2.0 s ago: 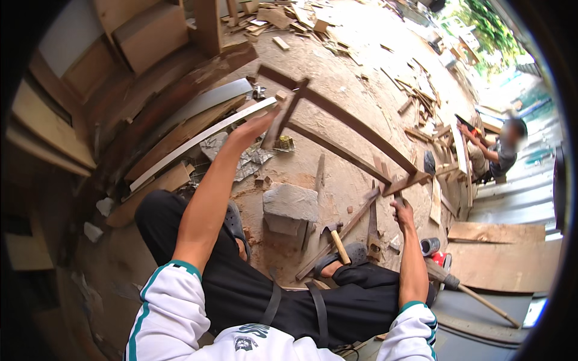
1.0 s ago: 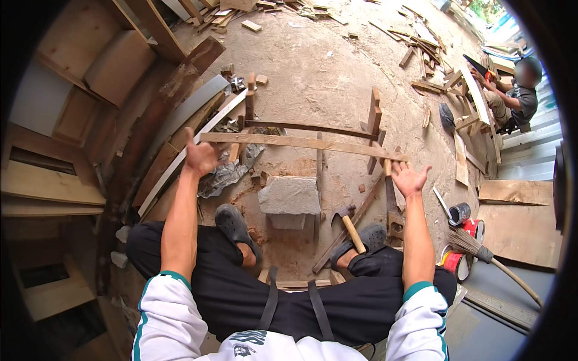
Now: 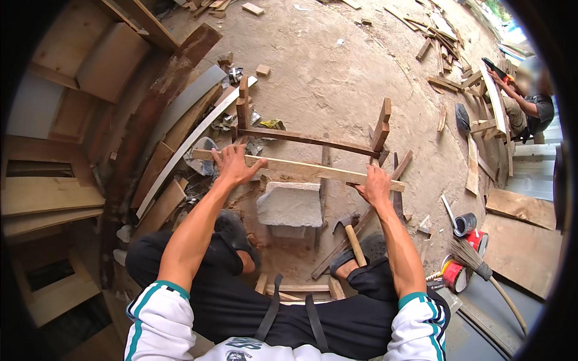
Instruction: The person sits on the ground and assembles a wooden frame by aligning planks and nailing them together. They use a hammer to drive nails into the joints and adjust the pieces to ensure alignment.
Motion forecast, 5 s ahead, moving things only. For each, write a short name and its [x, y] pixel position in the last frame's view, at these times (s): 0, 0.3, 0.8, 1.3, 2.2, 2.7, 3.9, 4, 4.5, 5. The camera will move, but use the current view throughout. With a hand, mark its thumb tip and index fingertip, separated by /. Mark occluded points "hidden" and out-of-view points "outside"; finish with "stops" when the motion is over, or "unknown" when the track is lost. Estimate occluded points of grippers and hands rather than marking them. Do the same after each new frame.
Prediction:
wooden frame with two crossbars: [309, 141] [310, 139] [313, 134] [321, 122] [309, 180] [301, 147] [310, 150] [310, 148] [305, 143] [302, 146]
left hand: [266, 162]/[242, 146] [265, 156]/[228, 140] [276, 138]/[268, 151] [276, 105]/[263, 96] [346, 155]/[349, 134] [226, 149]/[208, 132] [241, 162]/[237, 162] [240, 164]/[236, 163] [234, 151]/[229, 155] [235, 151]/[225, 139]
right hand: [356, 185]/[369, 166] [355, 182]/[366, 167] [345, 190]/[367, 189] [388, 190]/[408, 172] [318, 184]/[329, 178] [309, 159]/[322, 149] [372, 181]/[376, 192] [370, 180]/[375, 192] [369, 173]/[373, 184] [366, 177]/[384, 160]

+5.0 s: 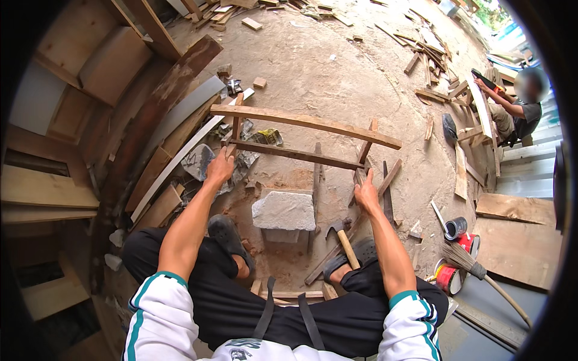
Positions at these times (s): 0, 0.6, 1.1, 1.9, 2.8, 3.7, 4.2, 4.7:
long dark wooden slat: [358, 222] [358, 222] [358, 222] [355, 221] [426, 116] [288, 172] [296, 172] [296, 167]
claw hammer with wooden handle: [346, 245] [346, 245] [346, 245] [346, 245] [346, 245] [346, 245] [342, 238] [370, 227]
left hand: [232, 157]/[223, 145] [240, 158]/[230, 138] [234, 162]/[229, 146] [275, 219]/[270, 202] [284, 217]/[275, 205] [224, 161]/[223, 163] [220, 164]/[220, 169] [213, 186]/[211, 181]
right hand: [357, 184]/[374, 168] [361, 183]/[374, 163] [355, 173]/[369, 164] [339, 228]/[357, 223] [421, 173]/[431, 159] [375, 172]/[386, 166] [333, 241]/[345, 240] [362, 225]/[362, 230]

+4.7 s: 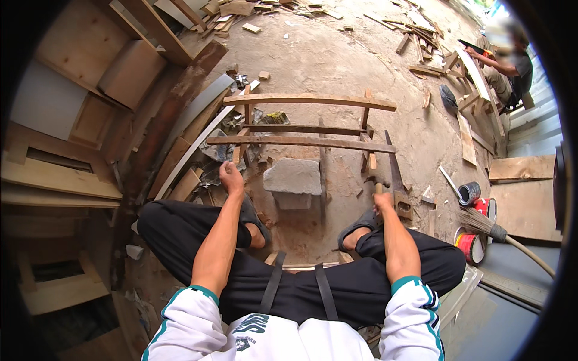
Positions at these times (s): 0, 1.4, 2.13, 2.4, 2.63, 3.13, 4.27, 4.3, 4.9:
left hand: [229, 162]/[228, 160] [230, 140]/[216, 141] [232, 144]/[215, 149] [233, 140]/[212, 141] [252, 147]/[237, 135] [244, 155]/[238, 136] [248, 157]/[241, 136] [248, 157]/[241, 136] [248, 145]/[246, 135]
right hand: [373, 195]/[374, 201] [389, 151]/[385, 154] [379, 149]/[380, 152] [387, 152]/[403, 160] [360, 160]/[378, 145] [363, 166]/[374, 146] [370, 165]/[374, 146] [370, 166]/[374, 146] [372, 149]/[373, 140]

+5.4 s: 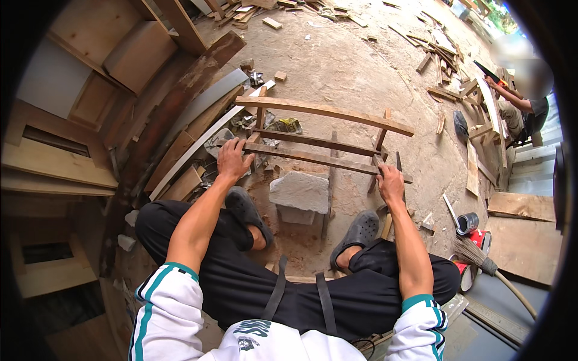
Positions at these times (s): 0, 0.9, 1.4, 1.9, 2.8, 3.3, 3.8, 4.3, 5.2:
left hand: [253, 157]/[243, 139] [256, 165]/[252, 138] [256, 170]/[250, 137] [253, 162]/[251, 138] [263, 169]/[257, 135] [258, 167]/[249, 135] [255, 172]/[244, 140] [259, 167]/[243, 138] [224, 159]/[222, 159]
right hand: [379, 176]/[381, 164] [389, 171]/[384, 175] [387, 171]/[383, 178] [388, 171]/[386, 174] [364, 185]/[383, 165] [363, 185]/[383, 162] [368, 188]/[389, 166] [368, 176]/[390, 165] [307, 192]/[314, 186]

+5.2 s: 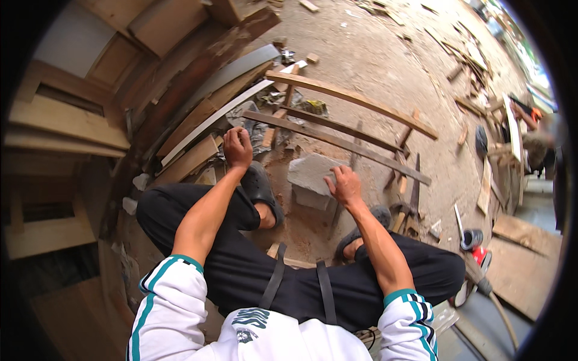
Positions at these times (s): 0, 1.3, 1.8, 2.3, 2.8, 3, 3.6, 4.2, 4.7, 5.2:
wooden frame with two crossbars: [341, 128] [341, 128] [341, 128] [341, 128] [341, 128] [341, 128] [351, 132] [363, 140] stops
long dark wooden slat: [339, 142] [339, 142] [339, 142] [339, 142] [339, 142] [339, 142] [349, 148] [359, 155] stops
left hand: [248, 131]/[245, 131] [246, 115]/[241, 111] [247, 114]/[242, 115] [233, 101]/[231, 99] [251, 126]/[260, 144] [271, 130]/[271, 142] [281, 144]/[281, 147] [296, 154]/[294, 155] [300, 163]/[300, 164] [301, 164]/[295, 164]
right hand: [327, 177]/[334, 173] [318, 189]/[328, 174] [318, 190]/[328, 176] [319, 186]/[329, 174] [397, 181]/[413, 189] [395, 183]/[400, 192] [406, 182]/[411, 186] [416, 189]/[420, 192] [423, 188]/[428, 189] [338, 185]/[354, 178]

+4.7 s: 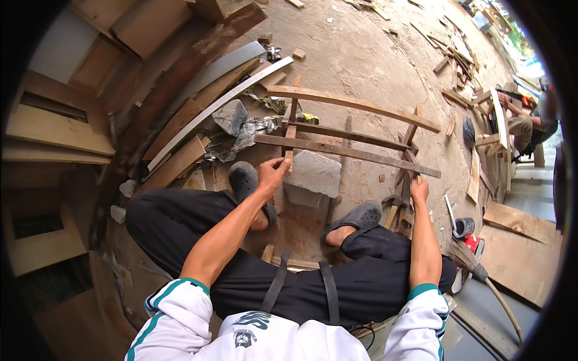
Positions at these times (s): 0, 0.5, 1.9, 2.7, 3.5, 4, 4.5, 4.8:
flat grey stone slab: [313, 173] [311, 173] [308, 175] [303, 173] [304, 172] [303, 170] stops
right hand: [412, 179]/[417, 180] [329, 180]/[343, 172] [303, 202]/[321, 165] [312, 193]/[302, 157] [304, 191]/[299, 158] [309, 190]/[300, 160] [303, 176]/[300, 161] [296, 180]/[297, 165]

